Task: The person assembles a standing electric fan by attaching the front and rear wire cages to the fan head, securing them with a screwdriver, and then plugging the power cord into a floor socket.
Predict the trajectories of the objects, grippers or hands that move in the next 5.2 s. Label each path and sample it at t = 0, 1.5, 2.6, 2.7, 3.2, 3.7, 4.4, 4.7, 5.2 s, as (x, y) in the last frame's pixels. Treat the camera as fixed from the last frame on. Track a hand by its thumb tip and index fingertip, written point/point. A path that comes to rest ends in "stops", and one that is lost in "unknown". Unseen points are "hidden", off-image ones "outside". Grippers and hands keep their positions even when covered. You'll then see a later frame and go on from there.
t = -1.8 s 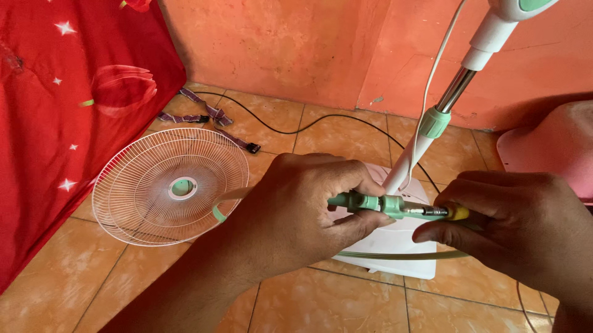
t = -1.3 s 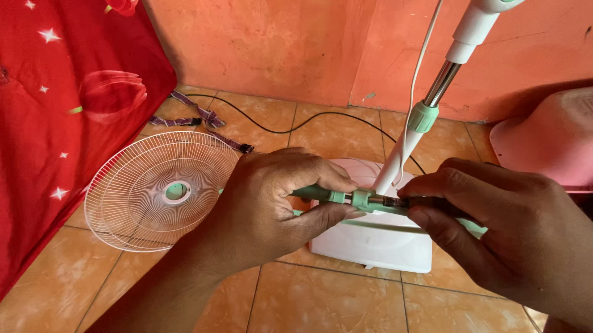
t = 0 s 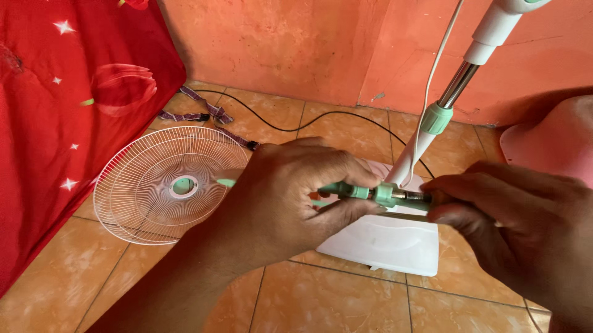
mint green plastic fan rim ring: (378, 194) (373, 182) (389, 193) (393, 178) (377, 105) outside hidden hidden hidden
brown and yellow screwdriver: (435, 199) (441, 190) (445, 200) (472, 188) outside hidden hidden hidden hidden
left hand: (375, 212)/(368, 184) (368, 196)/(366, 169) (388, 209)/(386, 179) (381, 192)/(386, 162) (351, 136)/(343, 78) outside unknown
right hand: (430, 209)/(439, 187) (438, 200)/(464, 182) (458, 199)/(469, 204) (460, 208)/(481, 198) (544, 169)/outside outside unknown

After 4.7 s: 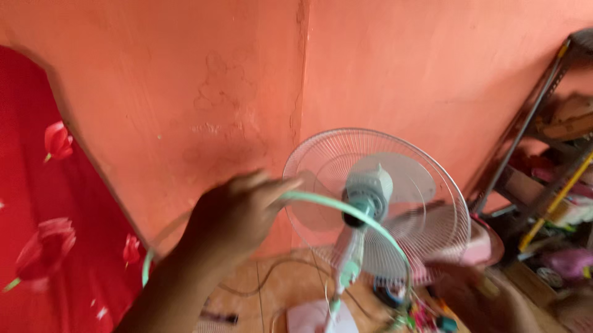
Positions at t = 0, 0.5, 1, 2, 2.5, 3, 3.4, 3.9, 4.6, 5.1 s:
mint green plastic fan rim ring: (400, 319) (339, 304) (339, 292) (350, 253) (356, 249) (353, 249) stops
brown and yellow screwdriver: (485, 286) (436, 202) (477, 243) (506, 282) (505, 274) (498, 272) (493, 270) (493, 272) (503, 278) (514, 272)
left hand: (286, 202)/(294, 182) (328, 175)/(328, 132) (217, 243)/(207, 229) (295, 198)/(296, 188) (298, 195)/(296, 185) (296, 191)/(294, 184) (295, 191)/(292, 185) (290, 189)/(286, 185) (293, 189)/(289, 185) (292, 183)/(291, 185)
right hand: (432, 287)/(431, 261) (391, 205)/(410, 214) (431, 234)/(447, 238) (484, 273)/(491, 274) (484, 261)/(493, 266) (477, 260)/(489, 268) (475, 256)/(485, 266) (476, 257)/(489, 268) (481, 263)/(496, 279) (486, 256)/(498, 272)

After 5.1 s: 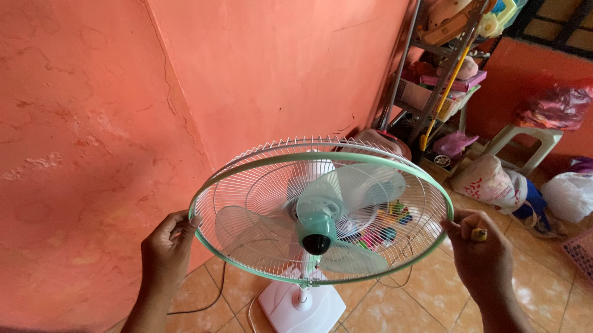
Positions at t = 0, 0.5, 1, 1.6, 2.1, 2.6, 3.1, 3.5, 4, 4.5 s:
brown and yellow screwdriver: (478, 235) (485, 227) (479, 214) (434, 200) (436, 192) (438, 204) (429, 212) (455, 230) (471, 257) (415, 283)
left hand: (197, 218)/(196, 217) (200, 200)/(199, 196) (208, 191)/(203, 194) (237, 163)/(230, 156) (258, 155)/(251, 148) (213, 194)/(204, 191) (208, 222)/(200, 225) (222, 243)/(219, 247) (262, 271)/(256, 266) (293, 279)/(289, 280)
right hand: (446, 224)/(463, 239) (448, 202)/(467, 223) (438, 190)/(457, 205) (401, 167)/(435, 183) (394, 167)/(429, 179) (407, 172)/(434, 190) (409, 176)/(428, 200) (433, 208)/(453, 231) (439, 243)/(451, 255) (386, 280)/(386, 274)

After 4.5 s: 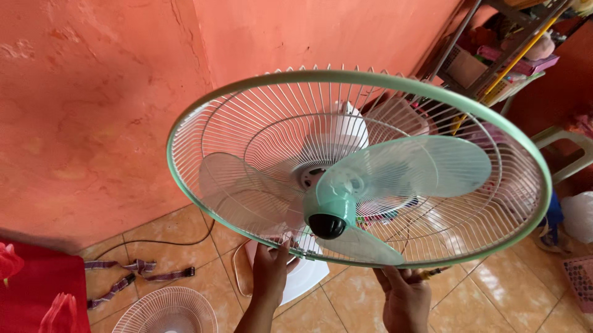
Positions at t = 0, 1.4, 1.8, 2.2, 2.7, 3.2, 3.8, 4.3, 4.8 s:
mint green plastic fan rim ring: (310, 256) (284, 261) (284, 261) (285, 264) (283, 270) (287, 277) (294, 272) stops
brown and yellow screwdriver: (422, 275) (317, 261) (291, 248) (295, 250) (290, 252) (287, 248) stops
left hand: (287, 242)/(283, 242) (297, 263)/(298, 255) (281, 251)/(279, 242) (287, 251)/(284, 243) (277, 251)/(279, 244) (273, 247)/(274, 233) (265, 244)/(267, 230) stops
right hand: (389, 265)/(390, 258) (318, 262)/(316, 255) (365, 265)/(357, 249) (353, 261)/(349, 253) (337, 255)/(337, 248) (326, 256)/(327, 249) (327, 252)/(323, 245) stops

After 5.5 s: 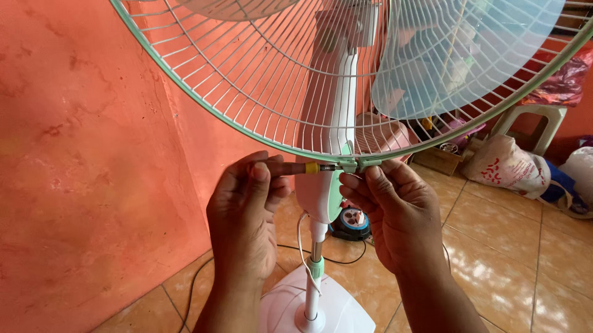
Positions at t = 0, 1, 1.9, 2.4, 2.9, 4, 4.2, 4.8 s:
left hand: (257, 169)/(262, 159) (259, 168)/(254, 151) (255, 164)/(252, 150) (260, 165)/(258, 151) (253, 165)/(257, 146) (256, 169)/(254, 149) (251, 163)/(251, 154) (254, 165)/(252, 148)

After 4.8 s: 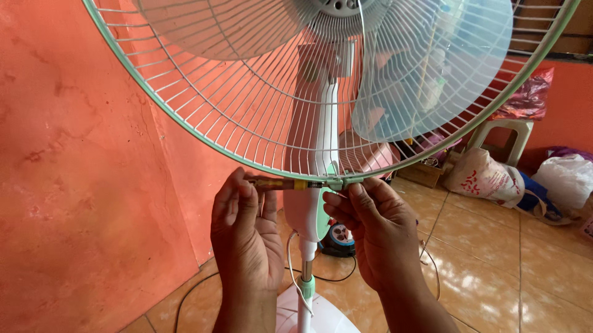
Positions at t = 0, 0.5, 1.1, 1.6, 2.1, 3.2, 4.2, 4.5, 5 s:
brown and yellow screwdriver: (286, 184) (287, 183) (288, 186) (274, 217) (267, 244) outside outside outside outside
left hand: (243, 186)/(241, 170) (247, 192)/(241, 169) (251, 196)/(245, 174) (242, 227)/(232, 212) (236, 257)/(228, 241) outside outside outside outside
right hand: (361, 187)/(347, 181) (361, 186)/(349, 181) (361, 188)/(350, 180) (364, 183)/(346, 185) (352, 184)/(338, 188) outside outside outside outside

